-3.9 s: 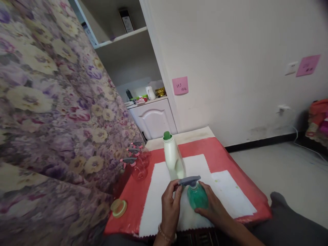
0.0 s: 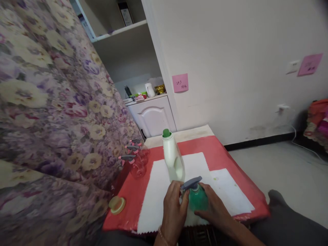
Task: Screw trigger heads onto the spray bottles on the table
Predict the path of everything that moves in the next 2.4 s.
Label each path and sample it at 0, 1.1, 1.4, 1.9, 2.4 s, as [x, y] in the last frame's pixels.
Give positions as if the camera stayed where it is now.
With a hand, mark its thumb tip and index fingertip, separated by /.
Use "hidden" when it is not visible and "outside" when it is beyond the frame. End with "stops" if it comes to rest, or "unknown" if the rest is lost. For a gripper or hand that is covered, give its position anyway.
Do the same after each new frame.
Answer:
left hand: [187, 189]/[189, 191] [180, 184]/[176, 175] [195, 202]/[188, 188] [204, 199]/[193, 181] [196, 190]/[192, 176]
right hand: [198, 211]/[198, 184] [198, 209]/[197, 184] [196, 204]/[198, 186] [200, 199]/[201, 183] [198, 205]/[197, 181]

